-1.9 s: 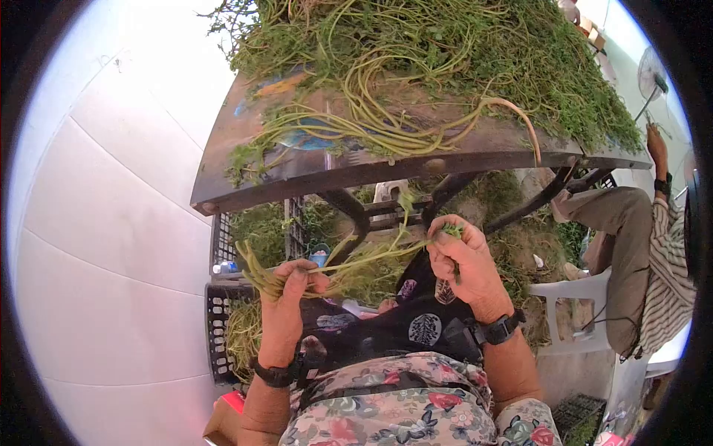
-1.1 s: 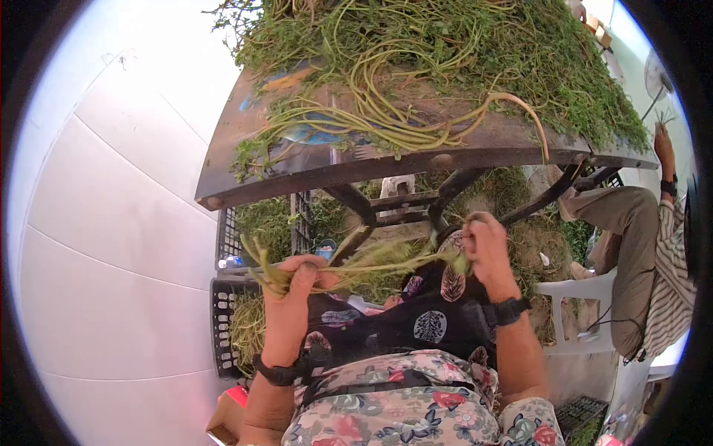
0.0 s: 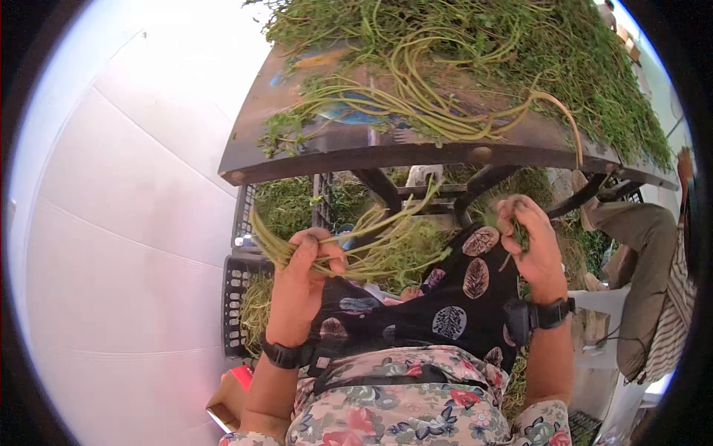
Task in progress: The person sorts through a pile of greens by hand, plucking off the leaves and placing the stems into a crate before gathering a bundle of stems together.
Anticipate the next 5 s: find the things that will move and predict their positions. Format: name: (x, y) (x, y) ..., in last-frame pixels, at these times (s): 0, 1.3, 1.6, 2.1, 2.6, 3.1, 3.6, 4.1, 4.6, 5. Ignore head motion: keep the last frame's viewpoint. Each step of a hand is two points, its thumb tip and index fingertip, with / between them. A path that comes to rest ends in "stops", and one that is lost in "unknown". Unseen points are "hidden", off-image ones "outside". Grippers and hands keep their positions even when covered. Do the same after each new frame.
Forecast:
bunch of leafy green stems: (332, 256) (354, 262) (359, 265) (352, 257) (362, 262) (343, 248) (400, 247) (413, 248) (454, 226) (420, 247)
left hand: (308, 238)/(325, 236) (329, 240)/(346, 240) (336, 245)/(351, 244) (332, 238)/(347, 236) (336, 245)/(349, 243) (311, 238)/(323, 230) (359, 240)/(373, 233) (373, 240)/(384, 239) (392, 299)/(399, 281) (425, 280)/(419, 286)
right hand: (518, 205)/(510, 206) (421, 256)/(420, 240) (442, 236)/(438, 222) (440, 259)/(433, 251) (448, 247)/(442, 235) (443, 287)/(432, 296) (408, 253)/(397, 243) (424, 250)/(416, 250) (448, 238)/(446, 228) (423, 262)/(417, 259)

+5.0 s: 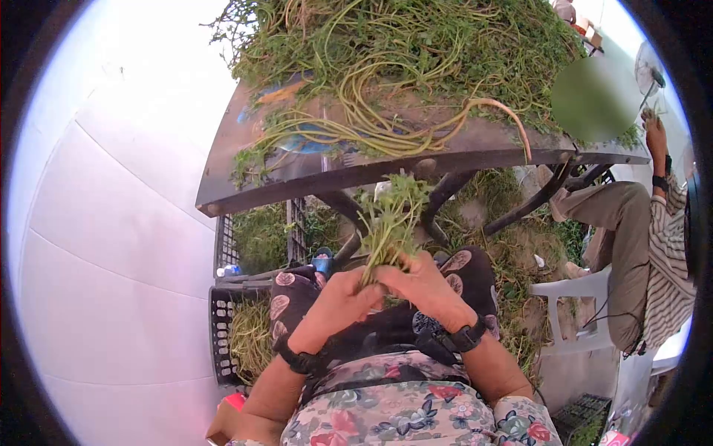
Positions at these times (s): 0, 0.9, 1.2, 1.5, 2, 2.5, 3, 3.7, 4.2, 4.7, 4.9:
bunch of leafy green stems: (377, 256) (352, 265) (332, 260) (334, 255) (343, 258) (345, 255) (338, 255) (343, 261) (345, 271) (355, 271) (374, 273)
left hand: (384, 285)/(381, 292) (367, 282)/(368, 279) (346, 268)/(351, 269) (354, 272)/(355, 273) (359, 276)/(359, 277) (364, 272)/(362, 272) (356, 277)/(358, 279) (359, 281)/(359, 282) (356, 297)/(358, 294) (364, 291)/(365, 291) (378, 300)/(377, 305)
right hand: (381, 269)/(376, 268) (382, 256)/(382, 238) (395, 252)/(390, 248) (415, 230)/(409, 228) (393, 267)/(394, 260) (399, 261)/(396, 253) (424, 234)/(426, 230) (389, 286)/(385, 268) (411, 281)/(411, 280) (438, 243)/(430, 246) (392, 284)/(377, 277)

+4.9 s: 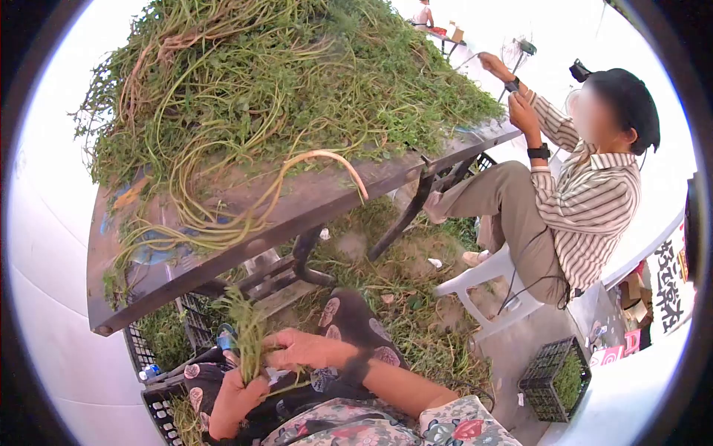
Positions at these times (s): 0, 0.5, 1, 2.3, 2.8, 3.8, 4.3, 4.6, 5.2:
left hand: (263, 379)/(264, 383) (247, 366)/(248, 361) (248, 362)/(250, 362) (259, 361)/(263, 361) (249, 359)/(252, 359) (255, 366)/(260, 366) (256, 369)/(260, 372) (247, 368)/(251, 373) (258, 367)/(256, 368)
right hand: (267, 363)/(255, 357) (262, 356)/(259, 357) (279, 327)/(277, 328) (266, 350)/(260, 338) (270, 358)/(269, 348) (273, 320)/(271, 319) (277, 332)/(277, 329) (290, 335)/(286, 333) (292, 317)/(290, 312)

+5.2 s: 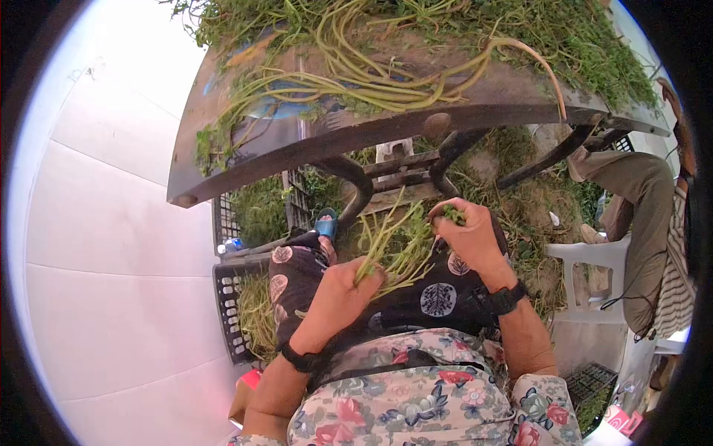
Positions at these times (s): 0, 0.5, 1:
bunch of leafy green stems: (390, 254) (398, 247) (373, 252)
left hand: (381, 275)/(376, 274) (389, 263)/(383, 258) (369, 267)/(365, 269)
right hand: (439, 223)/(436, 216) (443, 204)/(439, 196) (440, 229)/(431, 220)

